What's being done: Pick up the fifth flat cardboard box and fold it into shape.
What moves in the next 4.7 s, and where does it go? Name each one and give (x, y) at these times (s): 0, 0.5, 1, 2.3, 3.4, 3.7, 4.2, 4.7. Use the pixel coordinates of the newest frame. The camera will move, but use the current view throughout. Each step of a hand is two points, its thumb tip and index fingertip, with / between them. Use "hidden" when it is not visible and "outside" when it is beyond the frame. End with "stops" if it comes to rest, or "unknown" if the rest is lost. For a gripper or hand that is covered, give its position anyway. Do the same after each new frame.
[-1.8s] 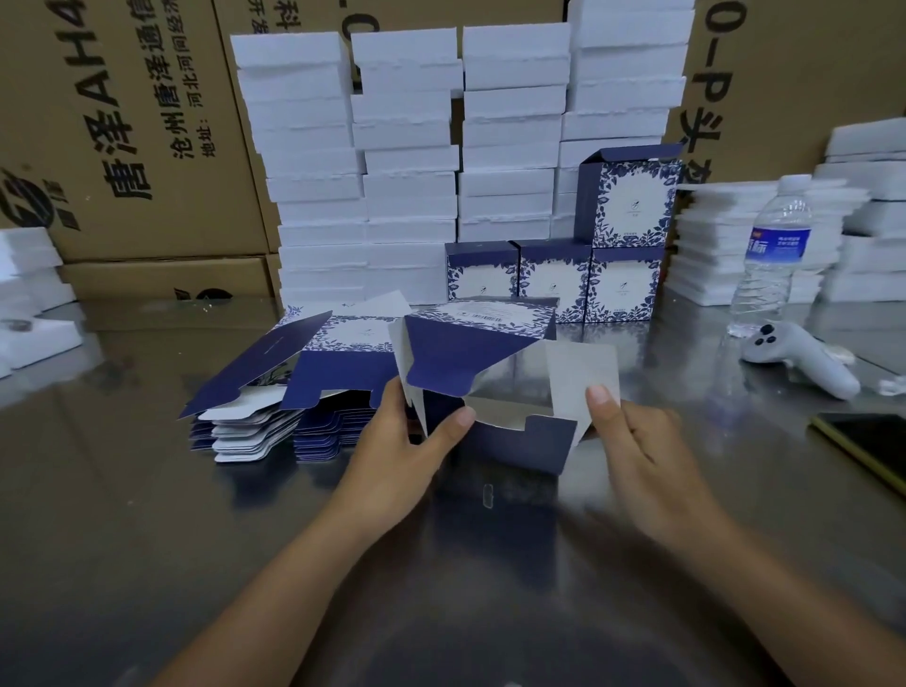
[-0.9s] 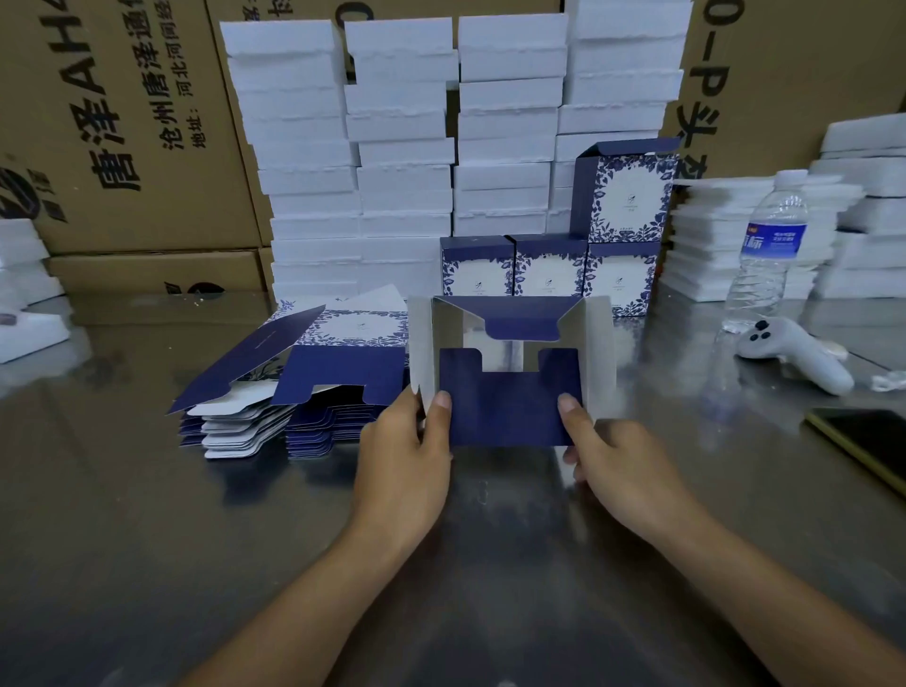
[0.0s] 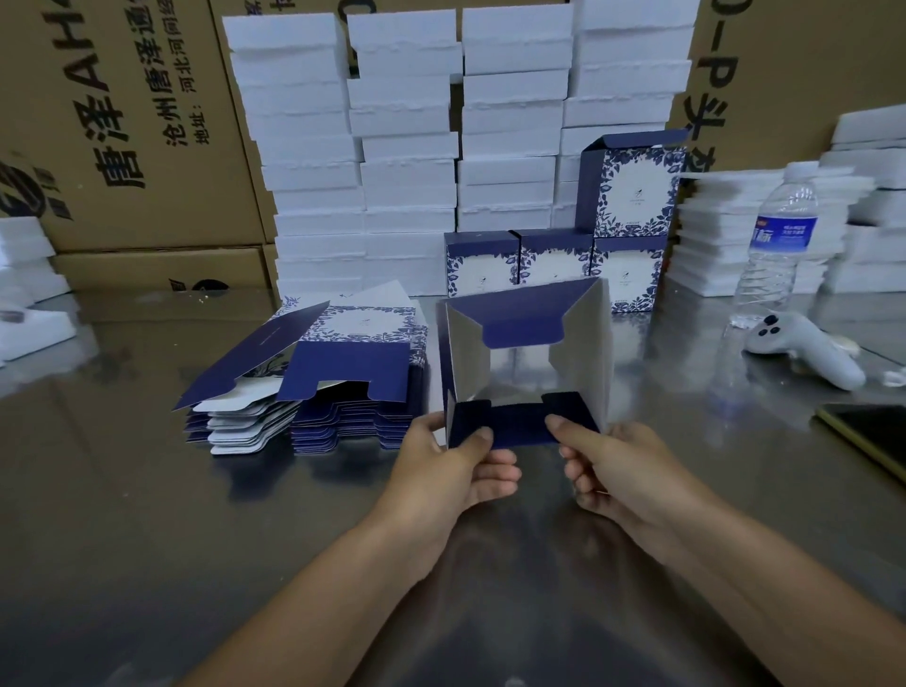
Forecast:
navy floral cardboard box: (524, 365) (527, 363) (523, 365) (526, 371) (519, 392) (520, 392) (517, 391) (511, 390)
left hand: (492, 422)/(474, 413) (516, 428)/(487, 411) (516, 434)/(489, 418) (463, 378)/(445, 391) (490, 369)/(479, 354) (495, 372)/(478, 355) (486, 370)/(472, 350) (478, 365)/(463, 345)
right hand: (539, 414)/(560, 450) (525, 427)/(535, 460) (514, 437)/(533, 468) (551, 397)/(570, 318) (589, 369)/(617, 410) (591, 372)/(613, 406) (574, 388)/(609, 426) (558, 403)/(596, 431)

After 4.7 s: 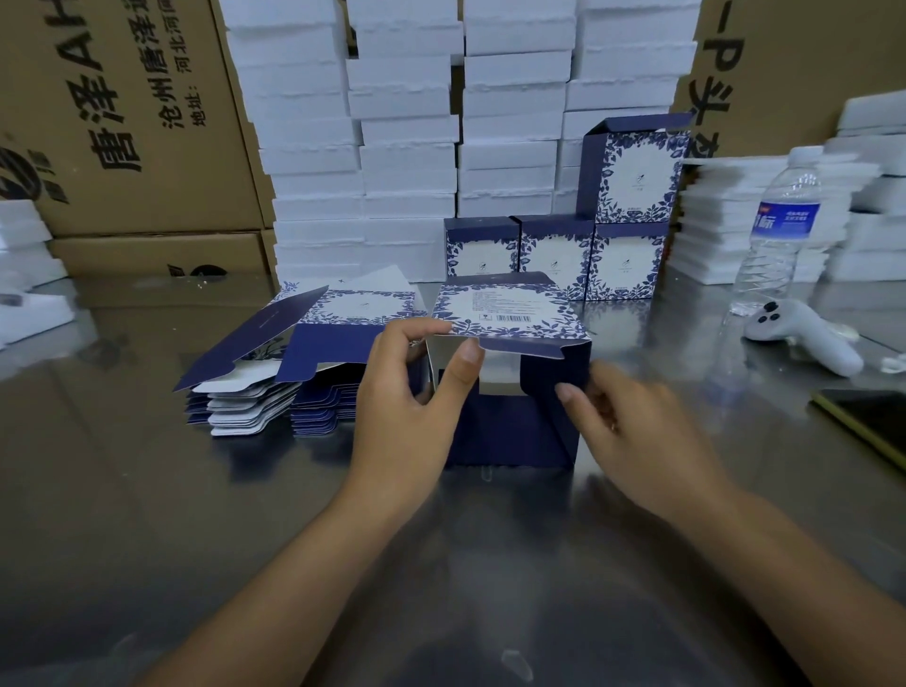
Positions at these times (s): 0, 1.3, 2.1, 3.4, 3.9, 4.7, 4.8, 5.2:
navy floral cardboard box: (510, 371) (496, 369) (498, 372) (540, 398) (536, 397) (535, 389) stops
left hand: (476, 344)/(462, 326) (456, 329)/(447, 325) (452, 330)/(448, 323) (476, 348)/(434, 399) (459, 352)/(430, 392) (480, 370)/(427, 412) (484, 379)/(431, 417) (486, 392)/(430, 421)
right hand: (556, 385)/(594, 413) (539, 431)/(584, 463) (555, 374)/(607, 342) (630, 331)/(596, 350) (621, 331)/(593, 357) (612, 333)/(586, 352) stops

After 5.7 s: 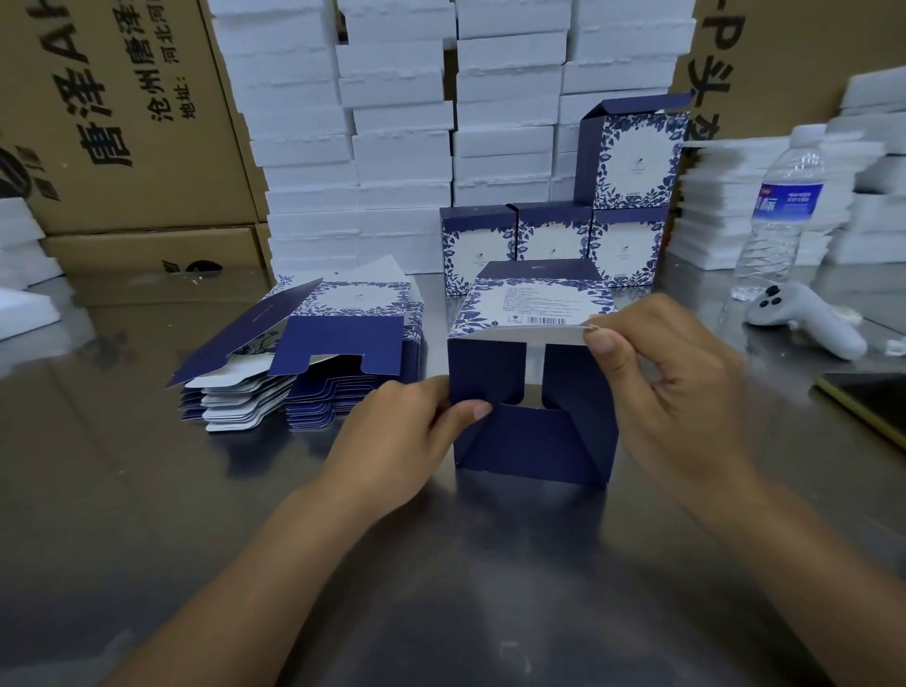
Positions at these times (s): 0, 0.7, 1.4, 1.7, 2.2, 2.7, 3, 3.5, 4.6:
navy floral cardboard box: (534, 374) (532, 373) (553, 371) (559, 371) (527, 381) (523, 387) (524, 385) (524, 382) (523, 376)
left hand: (487, 399)/(438, 428) (482, 439)/(448, 453) (490, 446)/(460, 463) (512, 443)/(475, 424) (507, 360)/(510, 325) (514, 356)/(522, 354) (514, 359)/(521, 352) (492, 352)/(498, 356) (457, 333)/(466, 352)
right hand: (600, 317)/(584, 341) (597, 319)/(578, 338) (628, 302)/(614, 331) (616, 302)/(600, 329) (541, 365)/(540, 335) (531, 357)/(528, 349) (533, 356)/(532, 346) (550, 346)/(547, 344) (596, 328)/(571, 315)

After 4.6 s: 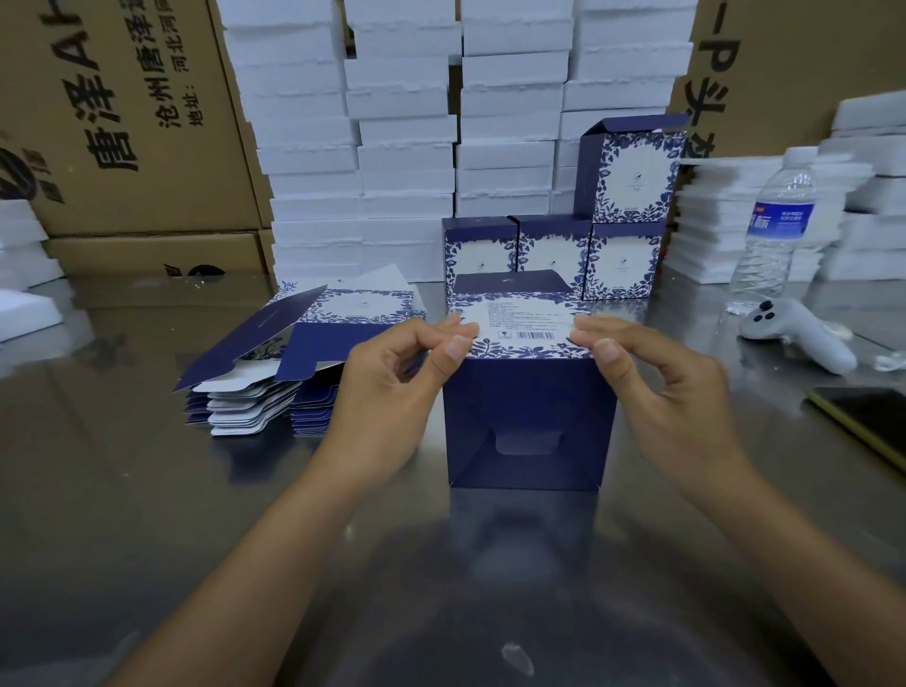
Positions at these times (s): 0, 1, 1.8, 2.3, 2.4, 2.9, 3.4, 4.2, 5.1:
navy floral cardboard box: (527, 385) (538, 374) (506, 382) (501, 359) (496, 351) (485, 352) (571, 341) (538, 300) (564, 313)
left hand: (465, 344)/(472, 361) (508, 371)/(479, 285) (417, 305)/(423, 258) (379, 322)/(438, 337) (372, 332)/(431, 343) (366, 358)/(437, 364) (421, 337)/(445, 336) (501, 351)/(503, 283) (507, 382)/(503, 372)
right hand: (598, 340)/(573, 327) (541, 388)/(603, 309) (638, 305)/(598, 284) (589, 329)/(584, 325) (600, 330)/(603, 315) (612, 319)/(547, 349) (608, 313)/(616, 291) (526, 389)/(520, 373) (498, 381)/(500, 344)

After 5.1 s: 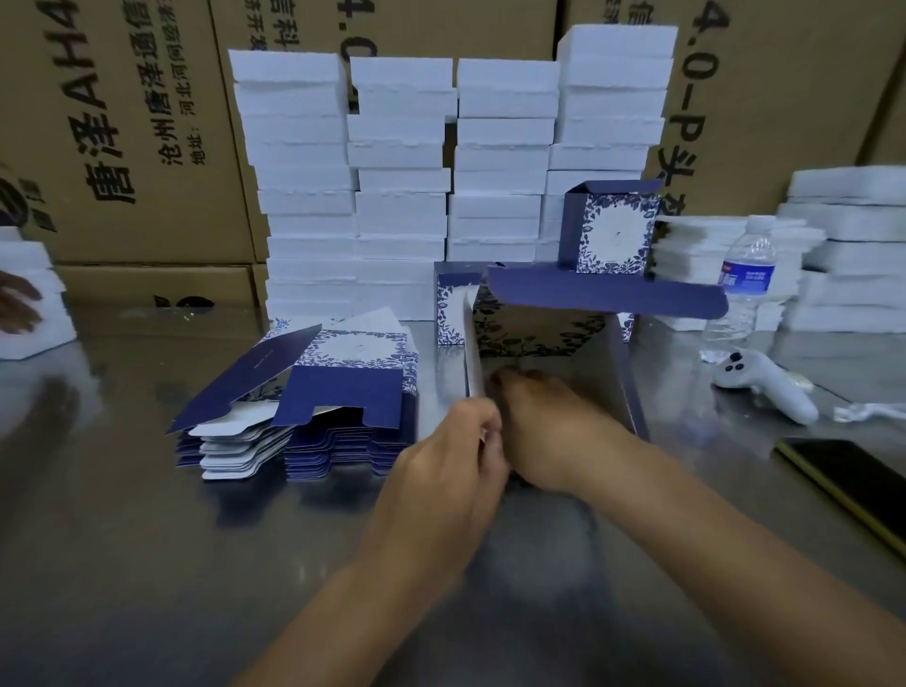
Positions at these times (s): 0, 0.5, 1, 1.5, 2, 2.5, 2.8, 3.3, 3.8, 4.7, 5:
navy floral cardboard box: (555, 371) (545, 386) (537, 382) (516, 393) (521, 399) (528, 441) (524, 452) (517, 450) (516, 432) (521, 434) (513, 440)
right hand: (491, 431)/(492, 394) (493, 417)/(487, 402) (475, 407)/(476, 422) (468, 441)/(454, 403) (467, 433)/(494, 444) (518, 386)/(556, 442) (530, 401)/(497, 388) (529, 384)/(514, 320) (542, 359)/(511, 378) (519, 406)/(523, 432) (526, 406)/(535, 438)

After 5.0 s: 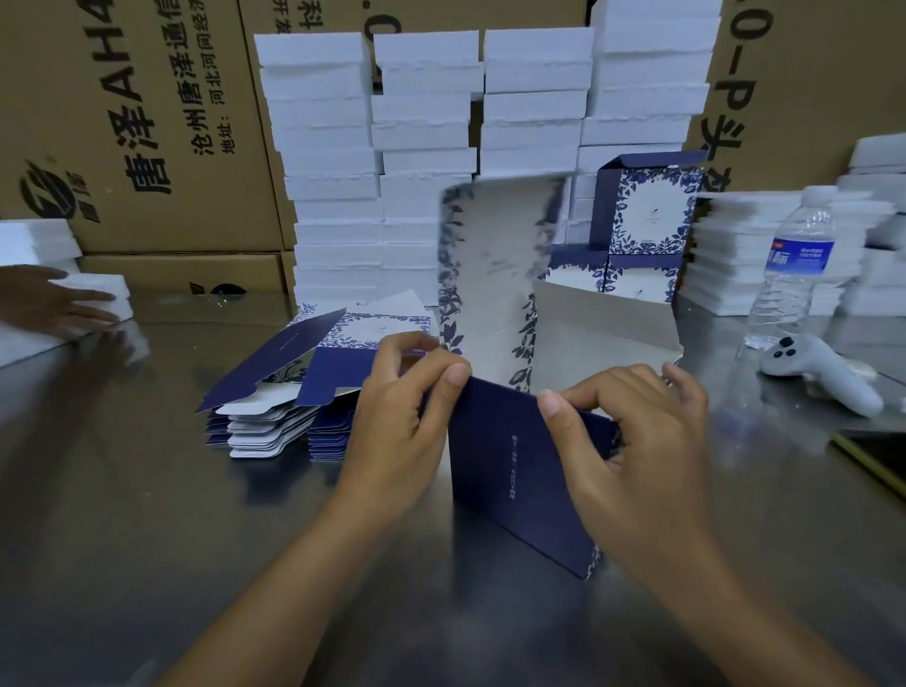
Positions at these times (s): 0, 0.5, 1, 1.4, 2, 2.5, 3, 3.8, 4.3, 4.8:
navy floral cardboard box: (538, 422) (535, 427) (533, 428) (534, 427) (535, 442) (539, 444) (538, 445) (542, 457) stops
left hand: (462, 358)/(477, 386) (457, 357)/(466, 390) (455, 358)/(475, 381) (477, 362)/(475, 334) (471, 373)/(471, 317) (468, 379)/(478, 322) (467, 381)/(478, 323) (467, 388)/(487, 329) (467, 385)/(487, 327) (457, 361)/(446, 301)
right hand: (553, 386)/(562, 420) (576, 388)/(588, 431) (596, 391)/(591, 436) (623, 380)/(603, 367) (603, 384)/(621, 407) (607, 381)/(661, 422) (588, 360)/(628, 381) (560, 345)/(573, 360) (563, 332)/(594, 343) (568, 332)/(559, 321)

